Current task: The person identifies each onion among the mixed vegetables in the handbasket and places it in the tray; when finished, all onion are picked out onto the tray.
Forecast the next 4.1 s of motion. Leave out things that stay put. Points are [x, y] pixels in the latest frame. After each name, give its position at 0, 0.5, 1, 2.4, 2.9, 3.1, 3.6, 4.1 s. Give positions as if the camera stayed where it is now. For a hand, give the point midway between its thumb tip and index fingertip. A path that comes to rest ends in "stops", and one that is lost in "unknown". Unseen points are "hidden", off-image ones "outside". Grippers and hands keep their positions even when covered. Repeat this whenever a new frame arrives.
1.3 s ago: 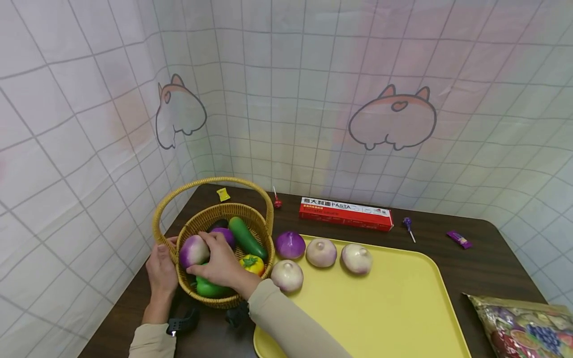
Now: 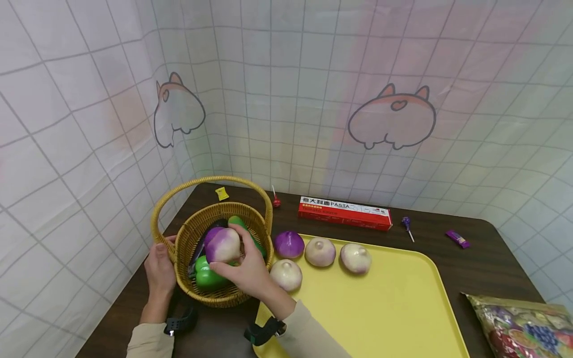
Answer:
white and purple onion: [224, 247] [254, 258] [295, 263] [321, 281] [319, 282] [319, 281] [320, 283] hidden
right hand: [223, 240] [252, 250] [294, 259] [320, 274] [317, 275] [318, 274] [321, 268] [289, 253]

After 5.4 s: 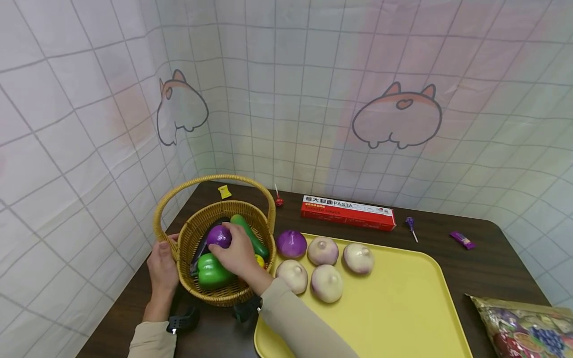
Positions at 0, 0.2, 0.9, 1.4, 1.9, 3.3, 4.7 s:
dark purple onion: [220, 239] [220, 239] [212, 244] [211, 244] [215, 238] [340, 271] [374, 290]
right hand: [219, 231] [218, 230] [213, 236] [212, 238] [216, 230] [335, 259] [372, 283]

